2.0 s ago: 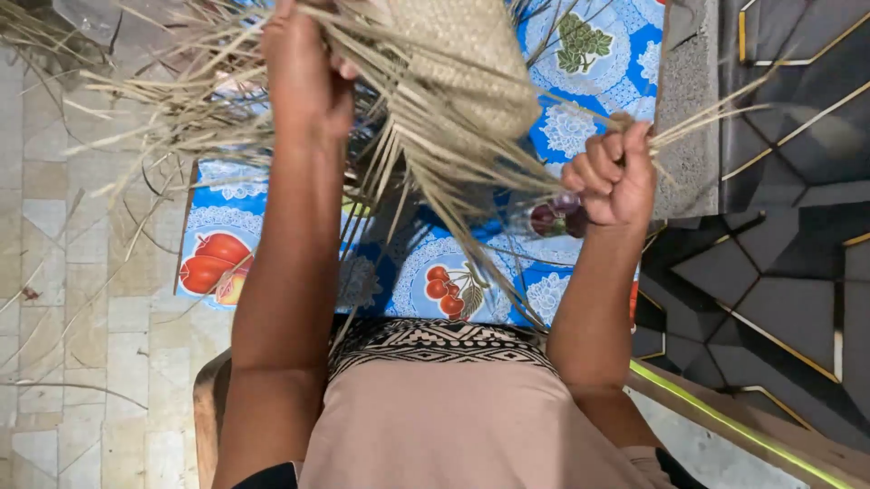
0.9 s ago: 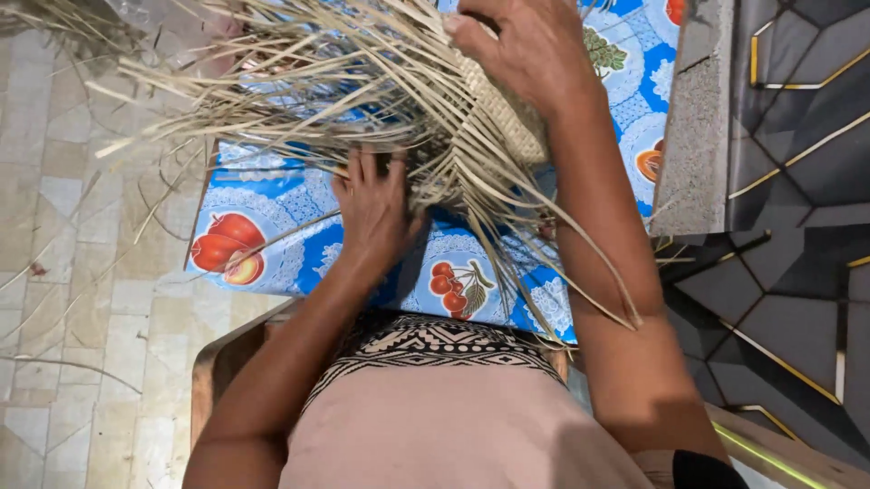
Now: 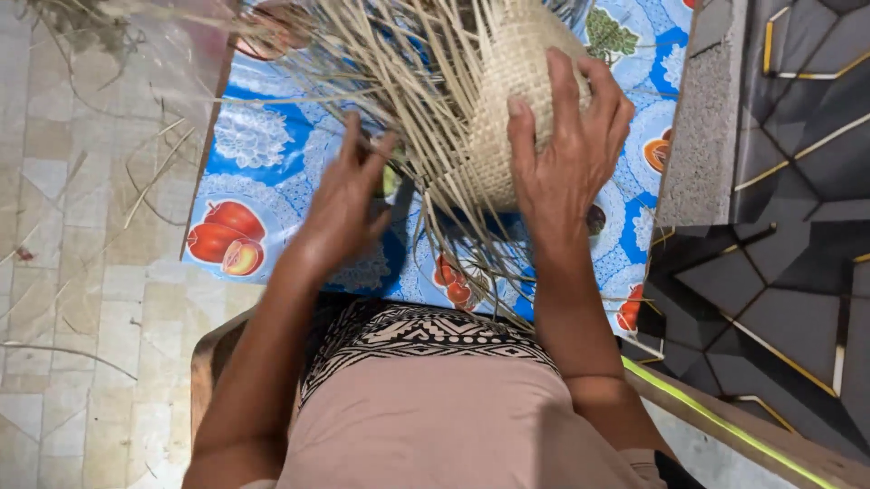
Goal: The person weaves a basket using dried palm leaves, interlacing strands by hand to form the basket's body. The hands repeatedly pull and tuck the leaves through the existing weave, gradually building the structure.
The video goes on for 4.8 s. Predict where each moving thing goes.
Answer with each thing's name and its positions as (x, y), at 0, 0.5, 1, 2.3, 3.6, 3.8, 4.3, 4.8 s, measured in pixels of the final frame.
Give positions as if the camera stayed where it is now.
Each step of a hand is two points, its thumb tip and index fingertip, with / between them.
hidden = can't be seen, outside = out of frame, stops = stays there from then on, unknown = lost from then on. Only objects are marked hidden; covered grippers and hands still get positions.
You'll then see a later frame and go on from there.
partly woven palm-leaf basket: (510, 102) (502, 98) (514, 80) (514, 107) (517, 88) (514, 86) (517, 86) (523, 93)
left hand: (385, 220)/(393, 126) (460, 149)/(455, 155) (468, 149)/(458, 130) (381, 183)/(395, 131) (436, 174)/(446, 187) (431, 173)/(440, 169) (387, 187)/(414, 171) (439, 176)/(440, 168)
right hand: (522, 98)/(551, 55) (522, 96)/(543, 63) (454, 144)/(466, 130) (345, 201)/(334, 205) (474, 179)/(468, 151) (447, 199)/(441, 185) (449, 166)/(444, 168) (446, 197)/(445, 190)

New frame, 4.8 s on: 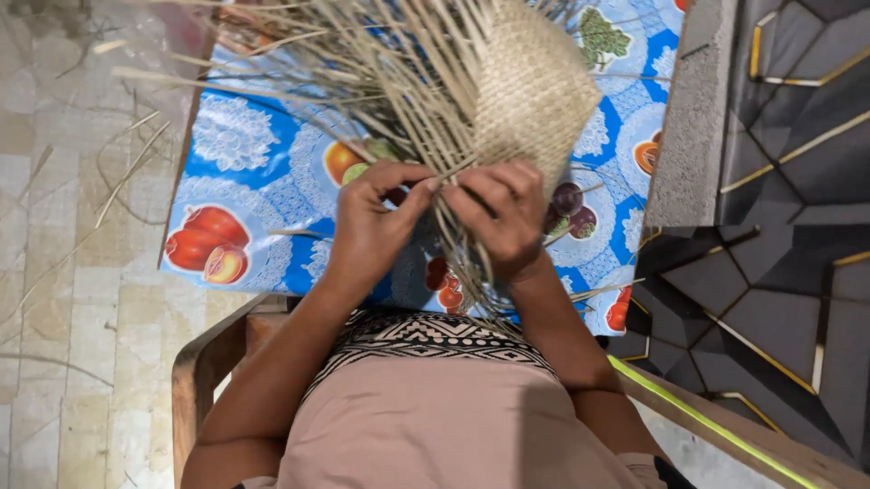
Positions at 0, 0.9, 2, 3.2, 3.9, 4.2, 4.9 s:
partly woven palm-leaf basket: (523, 98) (494, 105) (450, 128) (465, 119) (489, 133) (504, 128) (495, 129)
left hand: (436, 182)/(437, 174) (409, 190)/(409, 189) (391, 223)/(390, 229) (383, 232)/(390, 234) (394, 227)/(398, 228) (401, 227)/(408, 227) (415, 220)/(416, 227)
right hand: (444, 205)/(443, 197) (416, 209)/(411, 209) (375, 239)/(376, 236) (461, 188)/(519, 151) (508, 198)/(538, 200) (533, 194)/(558, 198) (516, 198)/(528, 185)

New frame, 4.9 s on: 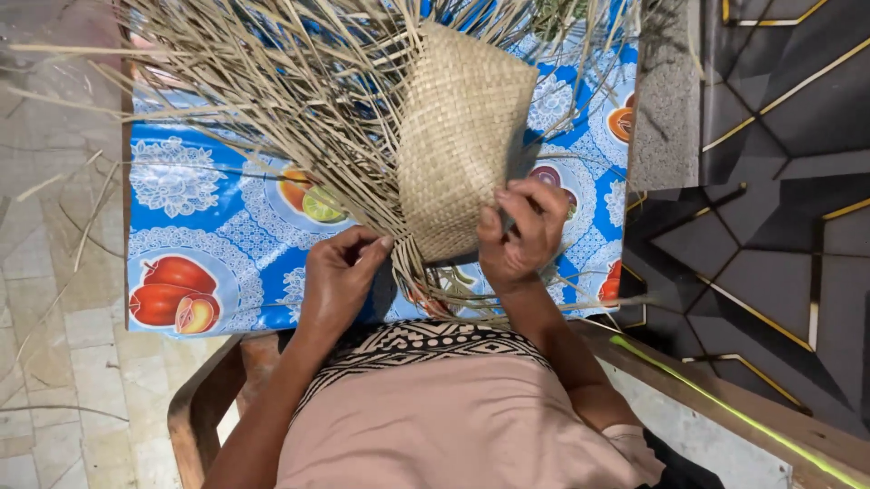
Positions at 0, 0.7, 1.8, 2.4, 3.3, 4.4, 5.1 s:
partly woven palm-leaf basket: (455, 136) (466, 133) (447, 143) (466, 109) (462, 128) (450, 122) (456, 103)
left hand: (387, 241)/(390, 247) (399, 245)/(417, 252) (378, 237)/(384, 239) (408, 208)/(406, 204) (395, 238)/(417, 224) (373, 209)/(390, 195) (380, 202)/(385, 195)
right hand: (487, 208)/(497, 193) (540, 167)/(567, 130) (450, 233)/(472, 187) (440, 211)/(411, 208) (405, 230)/(403, 217) (401, 278)/(392, 259) (385, 216)/(375, 196)

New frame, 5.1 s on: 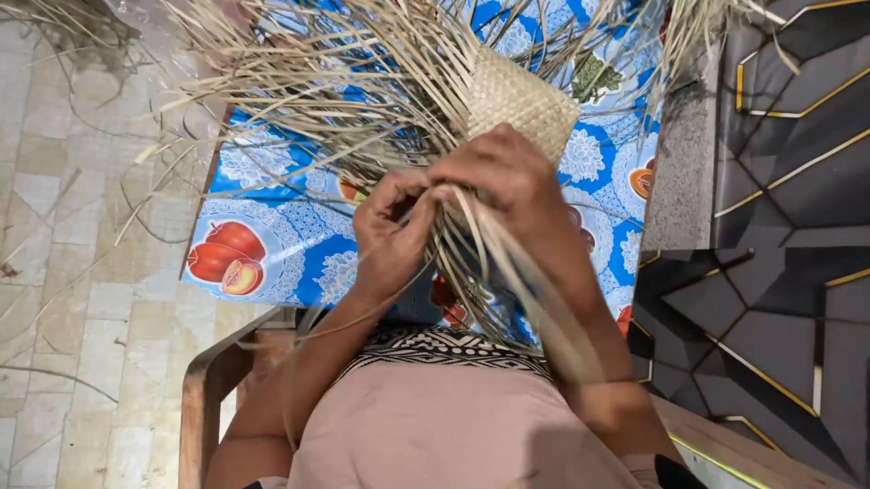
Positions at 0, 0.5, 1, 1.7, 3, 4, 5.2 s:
partly woven palm-leaf basket: (510, 111) (506, 126) (503, 116) (503, 125) (493, 120) (487, 133) (483, 121)
left hand: (431, 186)/(436, 182) (433, 188)/(436, 185) (431, 192)/(434, 182) (445, 196)/(454, 191) (446, 198)/(443, 187) (446, 192)/(446, 183) (392, 84)/(380, 92)
right hand: (436, 192)/(431, 176) (437, 221)/(431, 219) (439, 189)/(439, 176) (441, 203)/(431, 189) (446, 190)/(444, 175) (469, 141)/(470, 139) (510, 228)/(517, 217)

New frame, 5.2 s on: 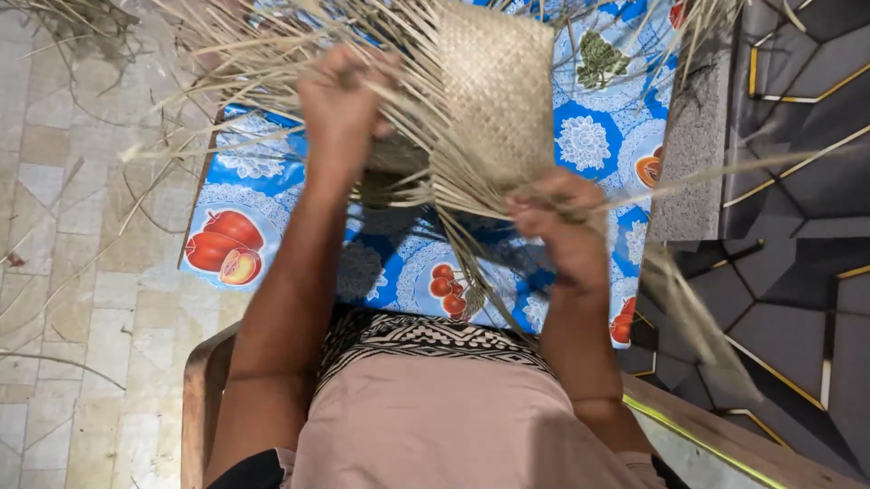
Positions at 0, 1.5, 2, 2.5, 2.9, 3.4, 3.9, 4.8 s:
partly woven palm-leaf basket: (487, 102) (512, 111) (591, 129) (601, 143) (591, 136) (599, 148) (582, 145) (574, 147)
left hand: (392, 64)/(380, 72) (519, 184)/(492, 213) (573, 208)/(582, 173) (547, 203)/(554, 190) (575, 203)/(561, 187) (602, 239)/(605, 232) (516, 191)/(512, 175) (529, 217)/(512, 226)

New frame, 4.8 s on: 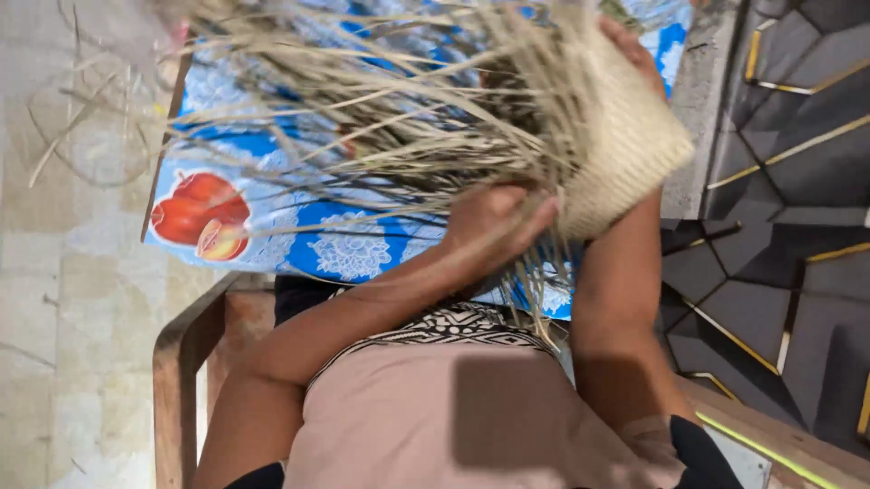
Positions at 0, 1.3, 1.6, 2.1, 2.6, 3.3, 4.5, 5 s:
partly woven palm-leaf basket: (605, 129) (627, 102) (617, 99) (615, 132) (604, 111) (605, 135) (593, 115) (597, 116)
left hand: (557, 203)/(533, 209) (558, 155)/(539, 154) (557, 145)/(553, 148) (572, 140)/(565, 153) (556, 141)/(554, 138) (501, 231)/(489, 158) (497, 185)/(498, 183) (480, 191)/(505, 179)
right hand: (642, 20)/(613, 15) (581, 152)/(582, 146) (572, 156)/(574, 151) (410, 419)/(374, 404) (586, 145)/(586, 115) (654, 88)/(679, 31) (516, 206)/(513, 189) (507, 183)/(509, 180)

